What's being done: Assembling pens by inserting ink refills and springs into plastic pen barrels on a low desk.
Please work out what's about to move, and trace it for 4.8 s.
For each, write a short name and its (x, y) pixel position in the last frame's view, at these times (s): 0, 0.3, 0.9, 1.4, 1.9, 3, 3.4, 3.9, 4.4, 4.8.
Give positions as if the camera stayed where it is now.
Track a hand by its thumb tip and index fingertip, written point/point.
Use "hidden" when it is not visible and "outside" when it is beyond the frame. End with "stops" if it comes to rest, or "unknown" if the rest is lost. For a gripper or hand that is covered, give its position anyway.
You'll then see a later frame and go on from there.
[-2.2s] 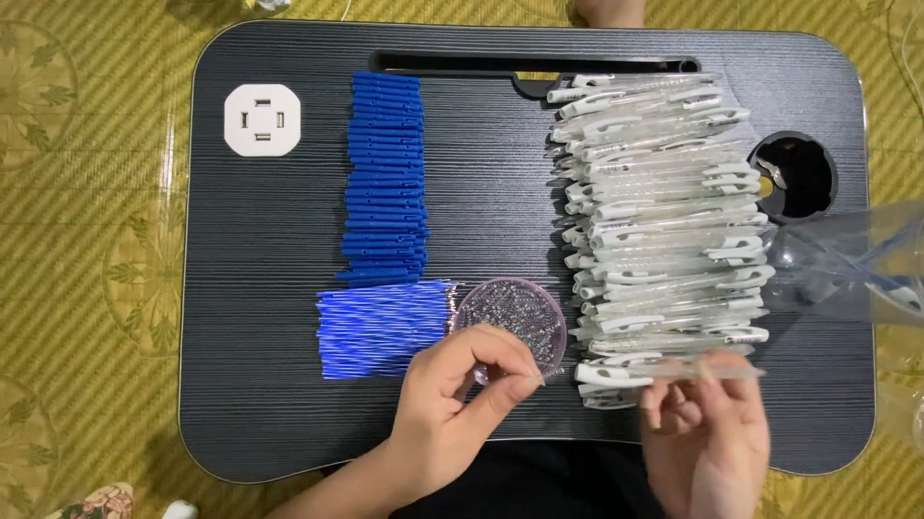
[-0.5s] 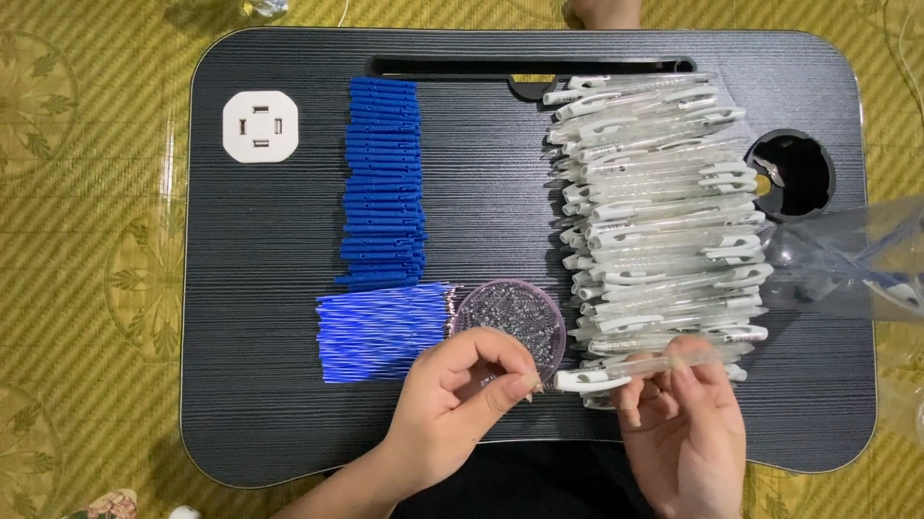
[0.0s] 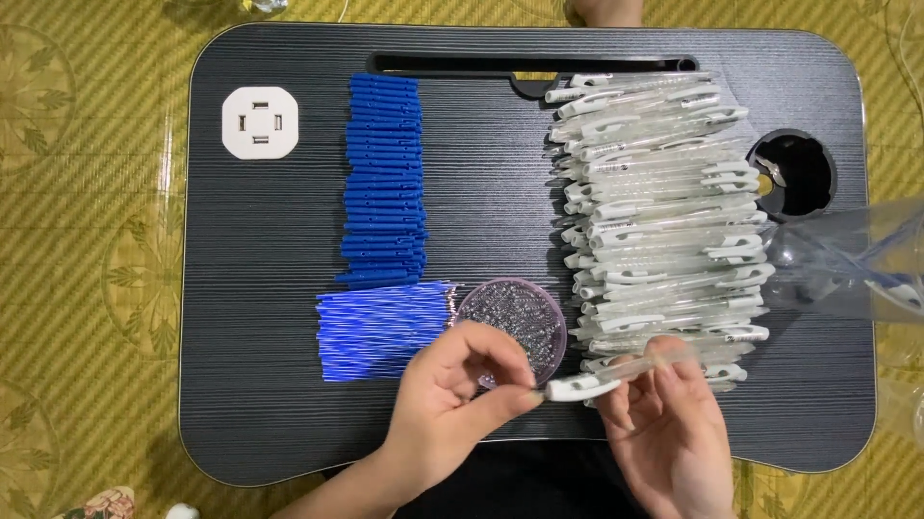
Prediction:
clear pen barrel with white clip: (630, 371) (683, 384) (686, 371) (696, 358) (698, 357) (692, 357) (692, 355) (690, 354) (691, 352) (670, 360)
blue ink refill: hidden hidden (388, 292) (434, 389) (443, 391) (489, 386) (481, 374) (475, 373) (486, 362) (462, 359)
left hand: (527, 401)/(518, 368) (377, 337)/(370, 323) (322, 304)/(315, 302) (376, 394)/(365, 393) (411, 401)/(399, 394) (456, 413)/(436, 412) (457, 396)/(437, 383) (455, 386)/(446, 376) (439, 368)/(423, 365) (396, 365)/(383, 361)
right hand: (663, 373)/(653, 352) (696, 369)/(680, 345) (727, 367)/(722, 363) (738, 364)/(736, 352) (739, 361)/(732, 346) (734, 358)/(730, 358) (734, 357)/(732, 347) (732, 354)/(728, 343) (731, 354)/(726, 341) (708, 365)/(709, 354)

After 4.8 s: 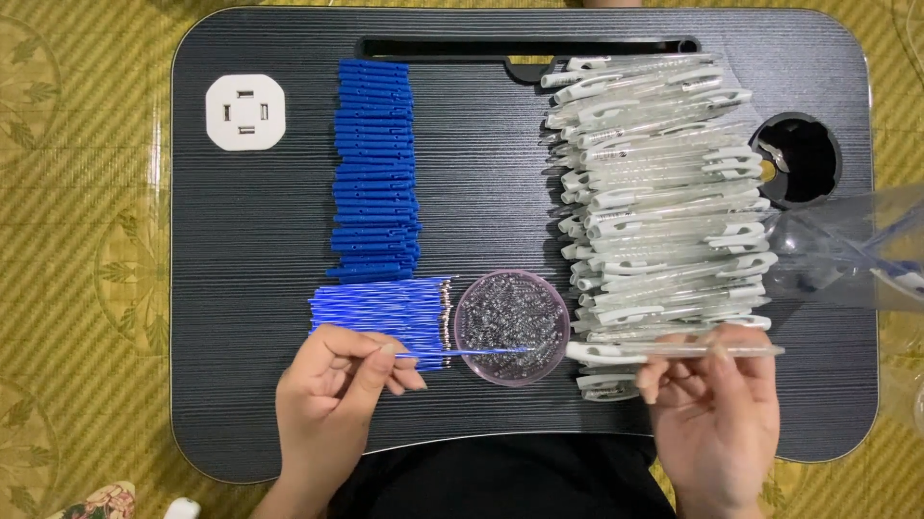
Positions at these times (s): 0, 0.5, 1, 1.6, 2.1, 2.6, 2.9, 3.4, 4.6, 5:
clear pen barrel with white clip: (673, 352) (675, 366) (693, 415) (632, 425) (605, 431) (610, 454) (639, 494) (632, 457) (643, 498) (640, 492)
blue ink refill: (459, 352) (450, 350) (455, 352) (481, 371) (523, 404) (524, 404) (531, 429) (530, 417) hidden (531, 480)
left hand: (392, 359)/(378, 355) (380, 355)/(366, 352) (374, 349)/(362, 351) (417, 378)/(404, 370) (482, 432)/(516, 384) (482, 430)/(505, 398) (496, 459)/(521, 416) (490, 450)/(512, 410) (514, 467)/(511, 463) (519, 480)/(507, 478)
right hand: (713, 357)/(713, 346) (707, 377)/(720, 358) (722, 396)/(725, 388) (549, 407)/(562, 348) (534, 421)/(526, 366) (535, 426)/(531, 387) (543, 447)/(552, 437) (545, 441)/(537, 401) (555, 496)/(554, 485) (556, 499)/(546, 471)

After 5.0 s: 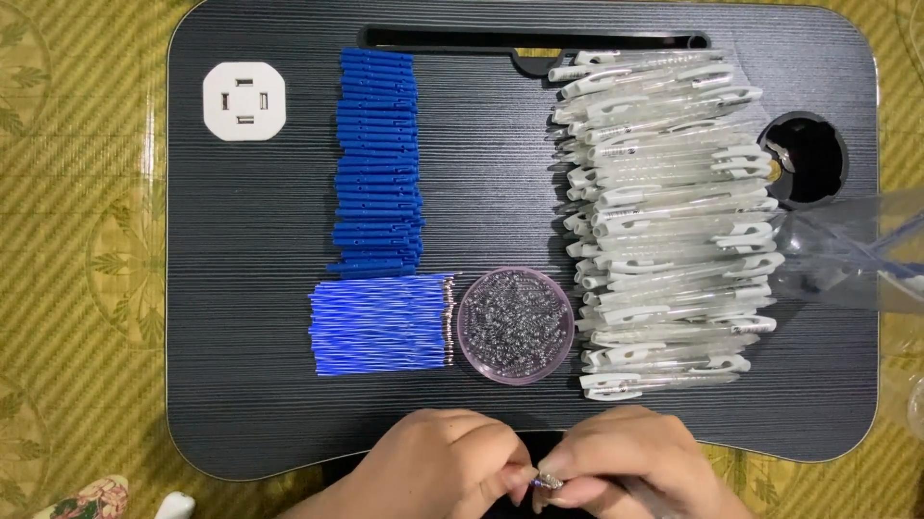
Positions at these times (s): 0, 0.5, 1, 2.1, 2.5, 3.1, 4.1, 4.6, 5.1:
clear pen barrel with white clip: (645, 496) hidden hidden (607, 467) (555, 442) (553, 411) (704, 378) (596, 338) (624, 322)
blue ink refill: (533, 482) (527, 481) (522, 450) (519, 424) (405, 335) (391, 323) (522, 369) hidden hidden
left hand: (520, 480)/(507, 478) (512, 470)/(505, 488) (509, 455)/(505, 454) (504, 425)/(503, 425) (399, 334)/(423, 340) (395, 333)/(410, 326) (503, 385)/(511, 359) (523, 387)/(534, 312) (446, 376)/(447, 376)
right hand: (560, 503)/(550, 474) (541, 489)/(549, 448) (531, 479)/(541, 463) (530, 436)/(530, 409) (515, 421)/(500, 381) (458, 414)/(456, 391) (809, 406)/(745, 370) (659, 336)/(627, 324) (658, 291)/(634, 294)

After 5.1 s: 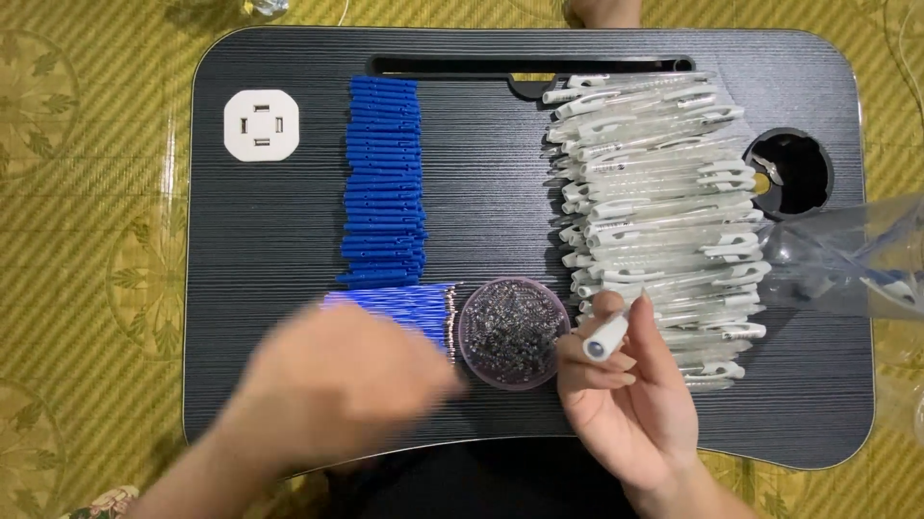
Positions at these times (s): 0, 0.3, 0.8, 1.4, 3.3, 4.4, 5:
clear pen barrel with white clip: (614, 330) (626, 331) (557, 311) (540, 353) hidden hidden hidden
blue ink refill: hidden hidden (582, 310) (559, 355) hidden hidden hidden
blue pen plunger: (372, 283) (370, 283) (347, 307) (416, 346) hidden hidden hidden
clear pen barrel with white clip: hidden hidden hidden hidden (643, 403) (595, 381) (573, 407)
left hand: (443, 378)/(444, 377) (348, 286)/(332, 272) (358, 321)/(348, 307) (402, 363)/(389, 347) (546, 475)/(557, 475) (514, 373)/(520, 354) (556, 453)/(538, 355)
right hand: (645, 301)/(620, 302) (661, 299)/(636, 301) (640, 305)/(608, 302) (599, 357)/(572, 348) (659, 420)/(653, 395) (603, 389)/(592, 361) (581, 411)/(571, 384)

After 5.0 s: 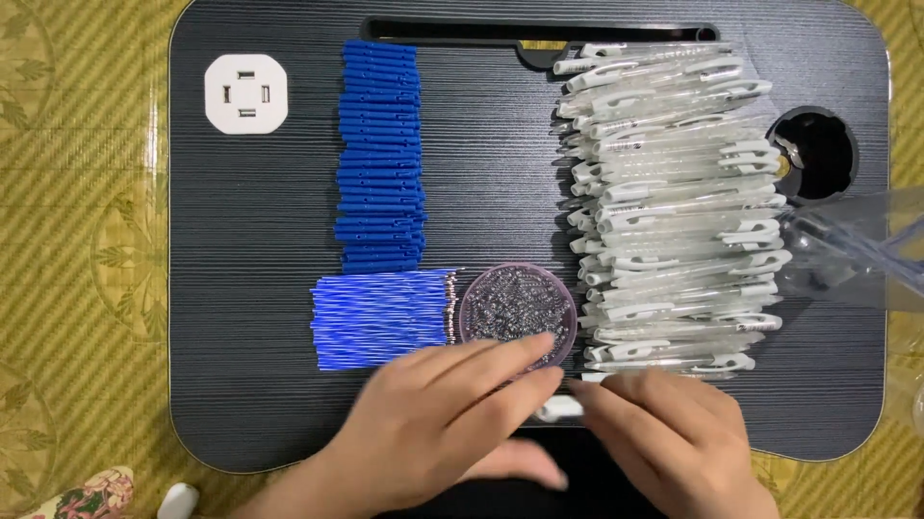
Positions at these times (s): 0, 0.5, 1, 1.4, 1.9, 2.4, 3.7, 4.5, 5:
clear pen barrel with white clip: (577, 408) (671, 420) (664, 416) (581, 357) (568, 360) (603, 415) (550, 382) (553, 391) hidden
blue ink refill: hidden (386, 272) (385, 268) (410, 319) (458, 364) hidden hidden hidden hidden
blue pen plunger: hidden hidden hidden hidden (377, 265) (377, 265) (470, 375) (519, 387) hidden
left hand: (563, 471)/(549, 371) (321, 291)/(322, 270) (310, 281)/(307, 266) (314, 314)/(303, 298) (391, 375)/(386, 364) (356, 263)/(341, 241) (443, 396)/(454, 371) (522, 403)/(492, 395) outside/(523, 384)
right hand: (588, 416)/(580, 389) (640, 429)/(665, 398) (628, 422)/(650, 393) (582, 364)/(589, 337) (577, 365)/(575, 341) (580, 404)/(600, 376) (556, 387)/(549, 362) (558, 383)/(570, 391) (679, 432)/(627, 400)

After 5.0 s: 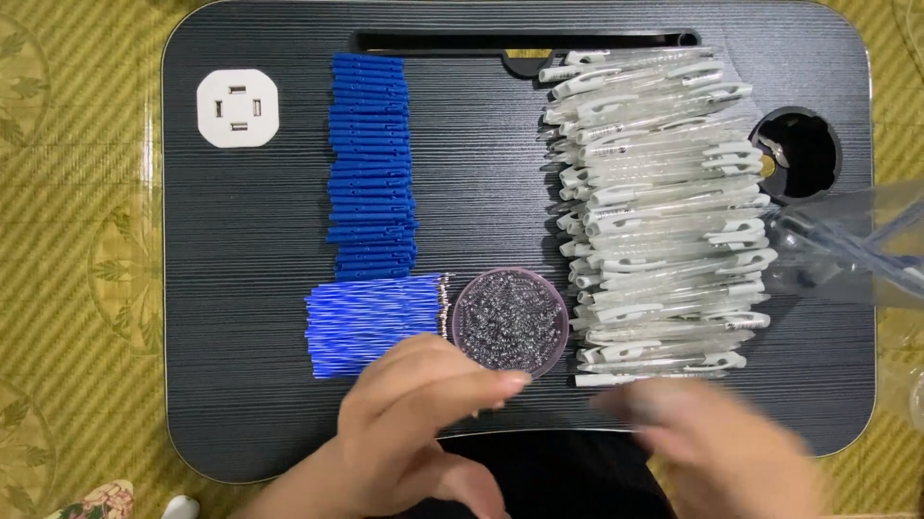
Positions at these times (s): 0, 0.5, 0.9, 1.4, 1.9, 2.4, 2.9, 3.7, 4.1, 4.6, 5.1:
clear pen barrel with white clip: (653, 376) (653, 376) (645, 382) (634, 416) (585, 377) (605, 440) (669, 434) (582, 365) (576, 405) (603, 411) (549, 367)
blue ink refill: hidden hidden hidden hidden hidden hidden (388, 282) (446, 355) (518, 435) hidden hidden
blue pen plunger: hidden hidden hidden hidden hidden hidden hidden (375, 276) (375, 276) (378, 277) (459, 361)
left hand: (512, 517)/(514, 385) (458, 454)/(469, 359) (491, 363)/(491, 345) (519, 370)/(532, 354) (523, 389)/(534, 368) (501, 420)/(479, 356) (327, 296)/(329, 283) (361, 357)/(350, 345) (434, 476)/(427, 361) (364, 287)/(357, 275) (422, 385)/(429, 355)
right hand: (673, 432)/(622, 402) (870, 368)/(874, 359) (646, 420)/(641, 391) (645, 428)/(643, 397) (588, 386)/(583, 361) (594, 430)/(601, 406) (652, 443)/(678, 420) (578, 369)/(586, 349) (564, 408)/(576, 385) (576, 409)/(600, 386) (541, 373)/(546, 347)

